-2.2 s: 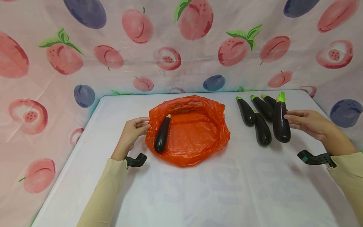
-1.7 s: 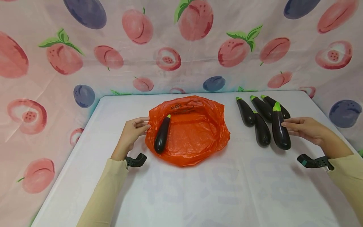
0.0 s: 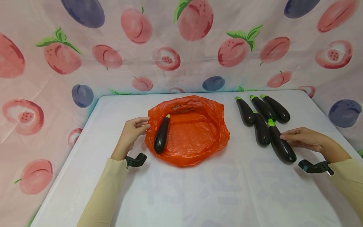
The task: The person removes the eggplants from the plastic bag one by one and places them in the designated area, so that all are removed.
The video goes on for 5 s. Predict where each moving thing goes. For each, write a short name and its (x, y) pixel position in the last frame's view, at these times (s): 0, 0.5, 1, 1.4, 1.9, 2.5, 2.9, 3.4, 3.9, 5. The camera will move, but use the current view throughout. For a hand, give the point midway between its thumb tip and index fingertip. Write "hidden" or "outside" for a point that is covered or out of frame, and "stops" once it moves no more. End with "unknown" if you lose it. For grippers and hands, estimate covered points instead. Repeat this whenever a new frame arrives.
right hand: (281, 136) (280, 135) (281, 136) (281, 135) (283, 133) (282, 127) (275, 122) (261, 119) (245, 116) (216, 115)

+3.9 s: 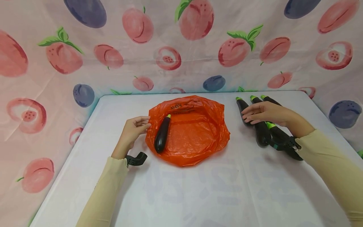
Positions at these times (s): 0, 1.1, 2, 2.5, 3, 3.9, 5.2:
right hand: (245, 116) (216, 114) (193, 117) (182, 123) (177, 128) (169, 130) (165, 127)

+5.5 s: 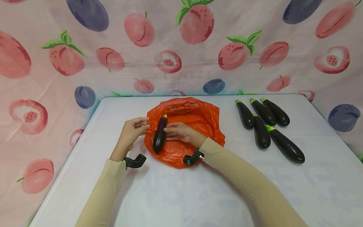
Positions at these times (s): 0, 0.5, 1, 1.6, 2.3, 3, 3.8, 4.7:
dark purple eggplant with green stem: (160, 134) (160, 133) (164, 130) (168, 127) (172, 129) (183, 124) (202, 119) (240, 112)
right hand: (165, 128) (166, 128) (169, 125) (173, 122) (175, 125) (186, 120) (206, 113) (244, 107)

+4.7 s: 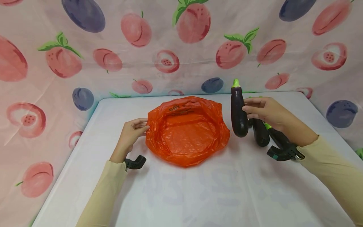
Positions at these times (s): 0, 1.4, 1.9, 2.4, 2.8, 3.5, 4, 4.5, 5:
dark purple eggplant with green stem: (239, 110) (295, 110) (303, 117) (305, 127) (301, 131) (294, 135) stops
right hand: (242, 105) (298, 105) (306, 112) (306, 121) (301, 126) (294, 130) stops

